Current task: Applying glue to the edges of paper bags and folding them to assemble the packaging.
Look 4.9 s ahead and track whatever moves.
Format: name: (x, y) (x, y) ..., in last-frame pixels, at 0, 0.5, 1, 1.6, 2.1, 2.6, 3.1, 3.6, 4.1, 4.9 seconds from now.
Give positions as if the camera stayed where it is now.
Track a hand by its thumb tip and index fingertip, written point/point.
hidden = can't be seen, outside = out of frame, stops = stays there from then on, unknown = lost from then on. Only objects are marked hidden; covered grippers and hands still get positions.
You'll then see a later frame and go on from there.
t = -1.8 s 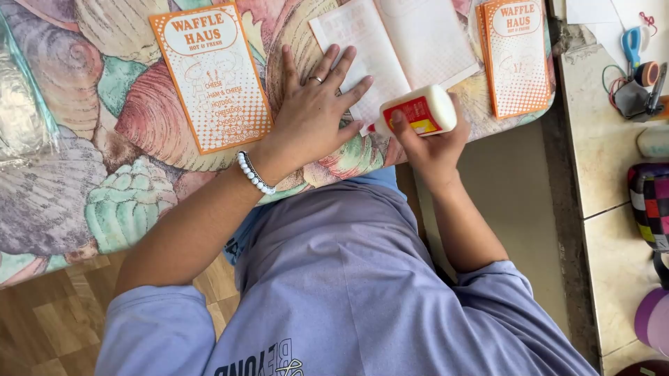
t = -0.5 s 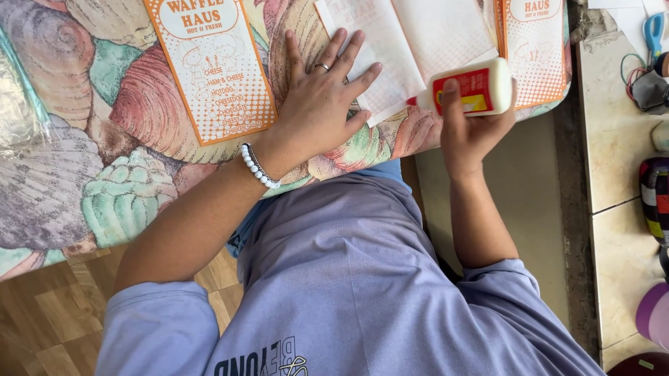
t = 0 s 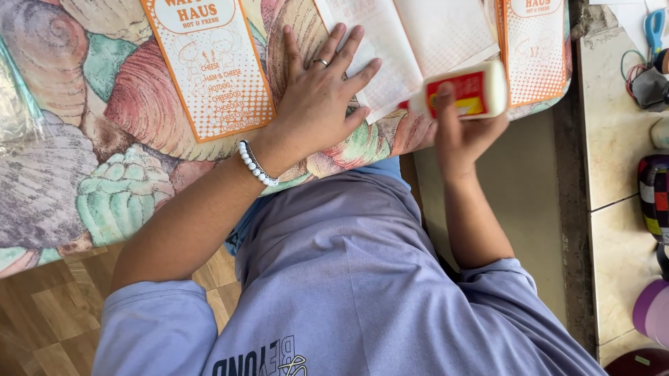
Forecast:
white glue bottle with red tip: (462, 94) (469, 90) (501, 76) (576, 84) (573, 87) (563, 85) (396, 111) (377, 111) (375, 110) (447, 88)
orange and white Waffle Haus paper bag: (408, 34) (408, 34) (413, 36) (404, 33) (419, 32) (375, 19) (366, 30) stops
left hand: (371, 110)/(379, 62) (371, 110)/(379, 63) (372, 109)/(378, 54) (371, 77)/(384, 38) (382, 70)/(398, 33) (373, 83)/(373, 45) (327, 110)/(342, 69) (329, 109)/(341, 70) stops
right hand: (446, 82)/(456, 95) (456, 77)/(466, 91) (489, 65)/(497, 72) (587, 76)/(554, 80) (579, 76)/(558, 73) (547, 73)/(538, 86) (378, 108)/(403, 110) (362, 108)/(392, 102) (364, 106)/(396, 103) (444, 76)/(463, 83)

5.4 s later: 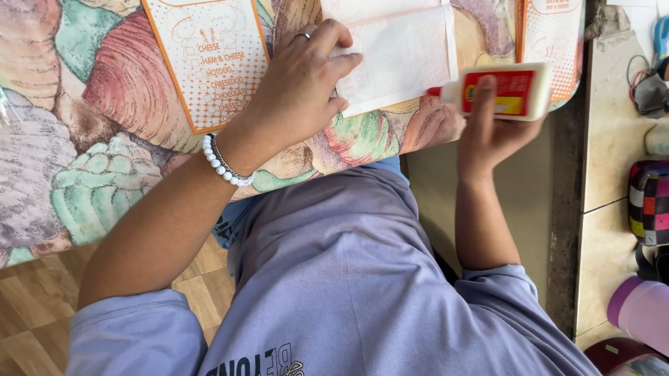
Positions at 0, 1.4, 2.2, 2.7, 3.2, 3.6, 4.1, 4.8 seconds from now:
white glue bottle with red tip: (500, 92) (525, 88) (630, 170) stops
orange and white Waffle Haus paper bag: (389, 26) (398, 28) (384, 23) (414, 66) (406, 67) (480, 83) (423, 121) (426, 154)
left hand: (341, 103)/(356, 62) (342, 106)/(361, 57) outside (330, 54)/(384, 35) (376, 64)/(390, 16) (435, 106)/(417, 102) (404, 103)/(393, 93) (395, 128)/(387, 121)
right hand: (488, 77)/(507, 86) (513, 73)/(532, 84) (623, 176)/(643, 169) (652, 174)/(643, 182) unknown

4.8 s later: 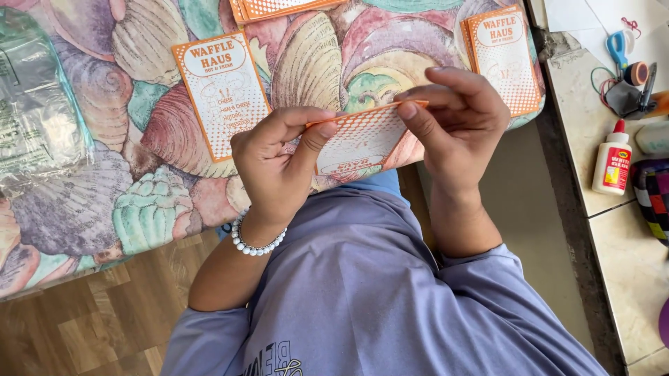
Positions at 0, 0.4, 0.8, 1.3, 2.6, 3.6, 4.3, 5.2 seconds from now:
orange and white Waffle Haus paper bag: (361, 139) (349, 131) (340, 117) (369, 113) (385, 104) (390, 123) (420, 135) (508, 57)
orange and white Waffle Haus paper bag: (224, 96) (224, 96) (224, 96) (224, 96) (224, 96) (224, 96) (224, 96) (334, 94)
left hand: (330, 120)/(326, 116) (332, 120)/(331, 113) (272, 105)/(274, 95) (322, 92)/(316, 90) (327, 80)/(330, 79) (374, 151)/(367, 108) (392, 178)/(388, 139) (331, 147)/(310, 98)
right hand: (405, 105)/(431, 75) (393, 91)/(383, 98) (379, 132)/(415, 57) (423, 99)/(464, 26) (462, 61)/(500, 34) (421, 97)/(413, 78) (438, 161)/(481, 131) (342, 154)/(336, 136)

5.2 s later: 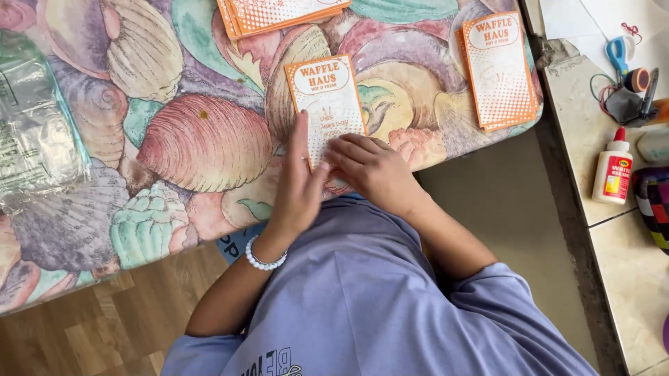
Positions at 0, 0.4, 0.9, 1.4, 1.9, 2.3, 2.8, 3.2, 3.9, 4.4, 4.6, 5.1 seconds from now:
white glue bottle with red tip: (614, 172) (614, 172) (614, 172) (614, 172) (614, 172) (614, 172) (614, 172) (615, 172) (657, 172) (661, 110) (649, 97) (476, 105)
orange and white Waffle Haus paper bag: (326, 110) (334, 100) (340, 97) (337, 95) (332, 74) (331, 91) (351, 92) (369, 81) (377, 77) (366, 76) (366, 68) (353, 73)
left hand: (323, 163)/(301, 116) (262, 154)/(242, 112) (337, 153)/(332, 129) (331, 147)/(334, 142) (327, 144)/(298, 103) (290, 110)/(251, 57) (316, 129)/(340, 88) (342, 127)/(364, 92) (346, 127)/(367, 84) (335, 132)/(350, 93) (341, 125)/(357, 85) (332, 124)/(347, 95)
right hand: (334, 169)/(329, 152) (344, 156)/(333, 143) (356, 139)/(355, 136) (370, 130)/(403, 91) (361, 125)/(369, 100) (365, 97)/(391, 67) (529, 121)/(558, 108) (570, 180)/(631, 167) (667, 188)/(657, 173) outside/(646, 87) outside/(645, 87) (469, 95)/(469, 95)

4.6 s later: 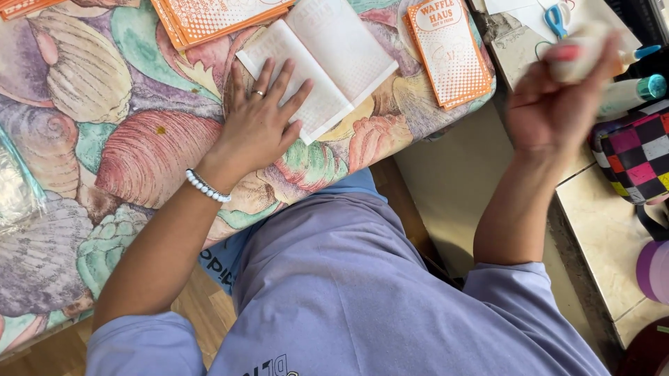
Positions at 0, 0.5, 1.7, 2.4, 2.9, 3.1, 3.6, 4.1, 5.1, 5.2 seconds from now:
white glue bottle with red tip: (580, 54) (422, 84) (321, 112) (345, 90) (356, 86) (330, 109) (347, 95) (380, 74) (359, 130) (339, 137)
orange and white Waffle Haus paper bag: (318, 63) (308, 69) (309, 69) (315, 72) (316, 71) (315, 71) (317, 72) (313, 73) (298, 90) (300, 89)
left hand: (304, 123)/(313, 81) (295, 124)/(306, 93) (301, 134)/(304, 93) (302, 132)/(305, 93) (302, 132)/(305, 92) (303, 132)/(305, 93) (302, 132)/(304, 93) (302, 132)/(300, 91) (297, 158)/(299, 133) (297, 160)/(298, 137)
right hand: (626, 44)/(578, 46) (420, 76)/(421, 77) (322, 110)/(336, 110) (350, 84)/(361, 88) (361, 81)/(373, 87) (336, 102)/(350, 107) (354, 87)/(367, 92) (389, 69)/(407, 71) (345, 130)/(361, 119) (329, 140)/(347, 123)

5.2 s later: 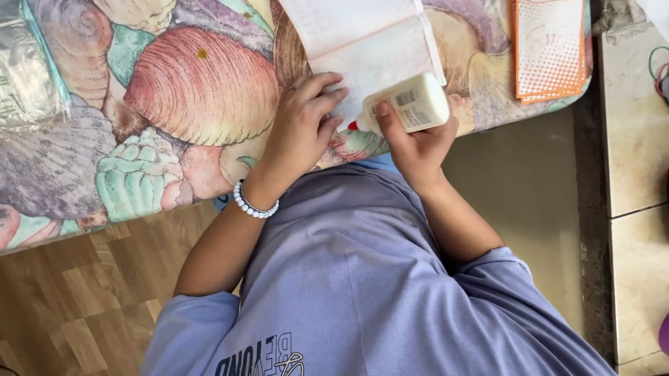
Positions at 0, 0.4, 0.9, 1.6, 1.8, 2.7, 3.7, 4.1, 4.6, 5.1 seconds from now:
white glue bottle with red tip: (405, 106) (437, 94) (417, 98) (440, 90) (412, 104) (477, 76) (573, 66) outside (664, 165) (664, 165)
orange and white Waffle Haus paper bag: (366, 38) (362, 38) (361, 38) (363, 41) (363, 44) (364, 43) (367, 37) (368, 36) (393, 72) (387, 68)
left hand: (341, 121)/(348, 94) (332, 118)/(345, 87) (332, 118)/(344, 85) (333, 118)/(344, 85) (335, 119)/(343, 88) (337, 118)/(344, 87) (335, 100)/(336, 77) (330, 14)/outside (335, 58)/(366, 55) (354, 66)/(364, 23)
right hand: (383, 106)/(409, 91) (414, 90)/(427, 97) (396, 93)/(407, 109) (428, 81)/(435, 98) (396, 101)/(413, 103) (468, 69)/(481, 73) (589, 67)/(567, 53) outside outside outside

